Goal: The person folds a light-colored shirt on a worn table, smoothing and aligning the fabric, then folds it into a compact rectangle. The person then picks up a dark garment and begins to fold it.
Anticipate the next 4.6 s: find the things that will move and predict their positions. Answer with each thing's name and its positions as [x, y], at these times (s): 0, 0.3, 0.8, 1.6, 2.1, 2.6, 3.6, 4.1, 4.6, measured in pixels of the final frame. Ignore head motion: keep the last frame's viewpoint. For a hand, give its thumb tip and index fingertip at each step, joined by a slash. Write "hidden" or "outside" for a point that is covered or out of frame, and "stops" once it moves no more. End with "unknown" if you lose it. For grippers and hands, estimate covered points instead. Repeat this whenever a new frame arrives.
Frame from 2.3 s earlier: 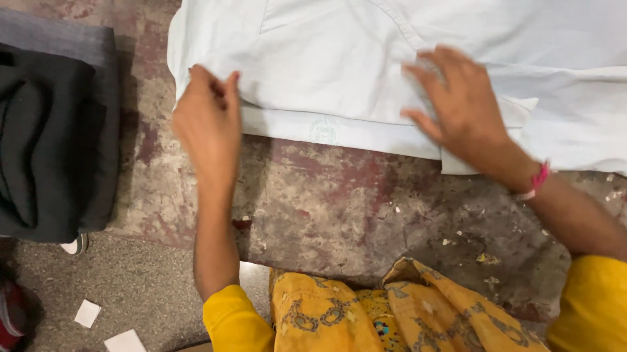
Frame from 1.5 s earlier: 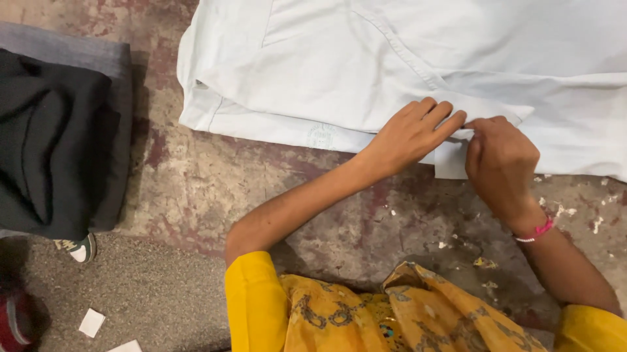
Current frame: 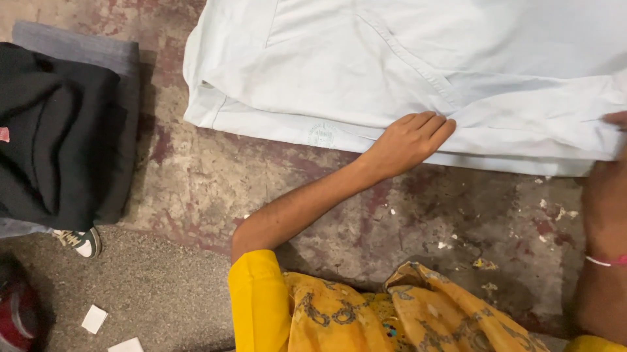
pale blue long-sleeved shirt: [416, 64] [426, 58] [428, 54] [433, 52] [429, 53] [433, 55] [431, 55] [423, 56] [415, 60]
left hand: [432, 137]/[448, 122] [435, 150]/[460, 136] [433, 157]/[452, 145] [461, 150]/[479, 140] [469, 149]/[484, 136] [402, 61]/[414, 44] [369, 9]/outside [399, 39]/[402, 24] [434, 105]/[445, 66]
right hand: [559, 148]/[578, 117] [543, 151]/[565, 126] [565, 110]/[614, 89] [624, 82]/outside outside [615, 92]/outside outside outside [575, 102]/[589, 80]

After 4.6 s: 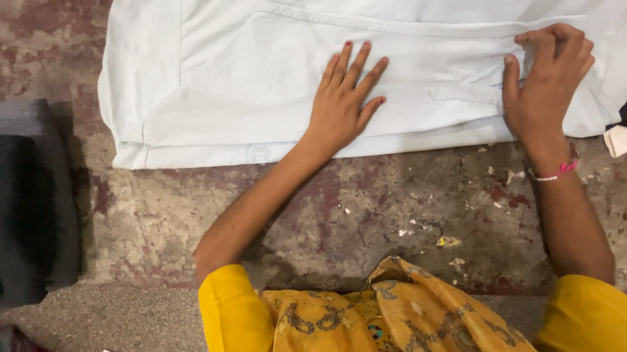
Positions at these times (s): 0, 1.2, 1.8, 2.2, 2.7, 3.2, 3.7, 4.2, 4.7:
pale blue long-sleeved shirt: [358, 57] [341, 67] [355, 54] [357, 49] [367, 51] [364, 76] [341, 130] [342, 136] [341, 137]
left hand: [384, 99]/[386, 59] [239, 110]/[217, 73] [292, 147]/[284, 119] [271, 162]/[306, 128] [177, 137]/[186, 110] [165, 160]/[178, 135] [146, 237]/[162, 203] [342, 197]/[343, 161] [425, 144]/[435, 113]
right hand: [516, 74]/[523, 51] [311, 100]/[303, 58] [407, 138]/[408, 97] [499, 124]/[484, 96] [543, 113]/[522, 80] [545, 154]/[509, 112] [516, 232]/[500, 186] [444, 149]/[440, 119] [472, 73]/[466, 55]

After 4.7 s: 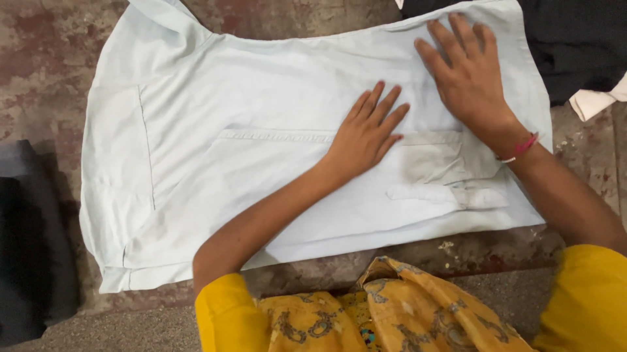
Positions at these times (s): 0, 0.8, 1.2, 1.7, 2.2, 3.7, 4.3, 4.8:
pale blue long-sleeved shirt: [315, 142] [318, 144] [320, 143] [325, 159] [332, 166] [319, 173] [323, 173] [313, 172]
left hand: [400, 137]/[405, 106] [322, 43]/[309, 30] [299, 51]/[287, 37] [320, 113]/[322, 99] [335, 148]/[344, 134] [333, 180]/[354, 155] [320, 184]/[331, 158] [260, 164]/[266, 146]
right hand: [434, 61]/[424, 45] [495, 1]/outside [500, 13]/[533, 11] [548, 49]/[537, 40] [534, 116]/[525, 107] [444, 149]/[436, 137] [341, 157]/[326, 143] [286, 125]/[285, 115]

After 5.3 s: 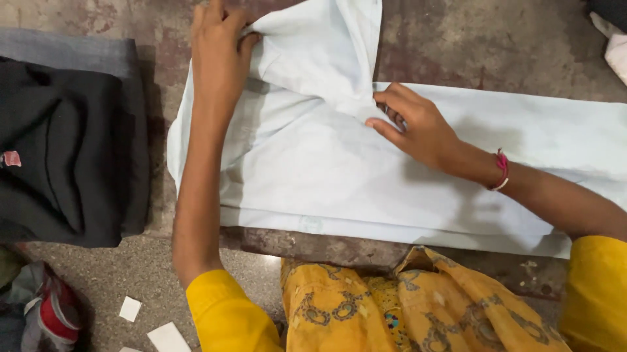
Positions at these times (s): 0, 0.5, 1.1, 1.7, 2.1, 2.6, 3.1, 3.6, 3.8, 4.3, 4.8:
left hand: [255, 36]/[248, 20] [200, 114]/[203, 93] [214, 129]/[211, 114] [268, 93]/[247, 73] [270, 104]/[253, 84] [280, 63]/[268, 46] [260, 86]/[263, 59] [380, 122]/[386, 91] [381, 134]/[384, 115] [379, 154]/[376, 137] [357, 144]/[373, 122]
right hand: [368, 127]/[371, 102] [364, 161]/[359, 142] [361, 174]/[356, 153] [370, 88]/[357, 78] [358, 150]/[343, 127] [394, 60]/[367, 44] [385, 120]/[376, 96] [422, 59]/[421, 20] [427, 44]/[432, 12] [441, 46]/outside [496, 14]/[516, 1]

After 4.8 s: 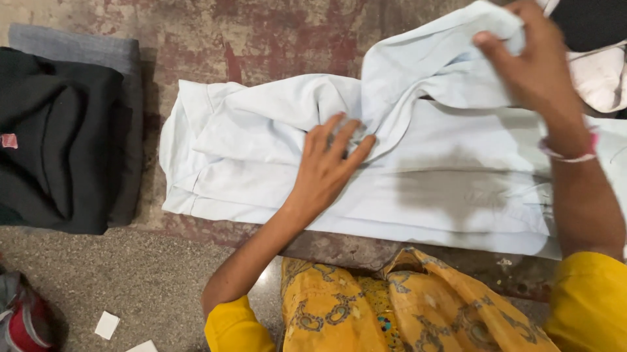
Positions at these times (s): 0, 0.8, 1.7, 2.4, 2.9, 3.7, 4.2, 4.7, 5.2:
pale blue long-sleeved shirt: [387, 168] [391, 165] [394, 169] [396, 166] [377, 164] [371, 165] stops
left hand: [352, 158]/[368, 138] [285, 202]/[292, 179] [296, 210]/[294, 208] [314, 210]/[296, 193] [294, 191]/[273, 174] [300, 191]/[296, 181] [300, 186]/[264, 160] [289, 176]/[276, 157] [282, 173]/[280, 158]
right hand: [479, 39]/[497, 28] [586, 128]/[586, 123] [577, 180]/[576, 172] [493, 171]/[496, 150] [282, 125]/[273, 100] [221, 115]/[229, 110] [205, 103]/[209, 100] [206, 92]/[199, 75] [223, 80]/[215, 63]

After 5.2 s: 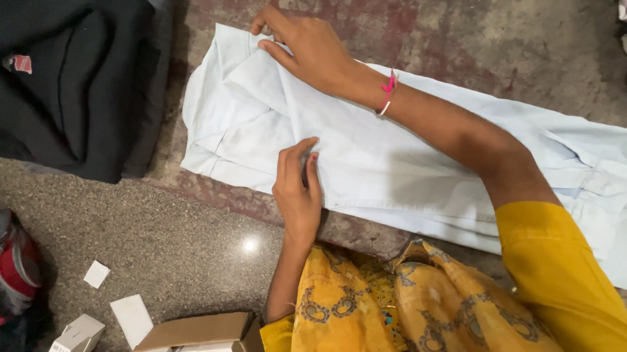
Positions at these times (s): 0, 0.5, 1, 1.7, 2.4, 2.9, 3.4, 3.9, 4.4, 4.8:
pale blue long-sleeved shirt: [407, 154] [409, 156] [402, 151] [415, 161] [436, 170] [435, 170] [431, 168] [425, 170] stops
left hand: [312, 154]/[313, 137] [332, 150]/[324, 126] [341, 155]/[329, 119] [400, 185]/[402, 142] [456, 207]/[466, 159] [457, 211]/[470, 164] [455, 211]/[467, 165] [458, 217]/[476, 170] [458, 217]/[475, 175] [459, 217]/[477, 177]
right hand: [266, 47]/[261, 29] [291, 54]/[292, 41] [345, 130]/[334, 107] [472, 198]/[488, 164] [584, 212]/outside [597, 210]/[606, 193] [602, 214]/[615, 198] outside outside outside

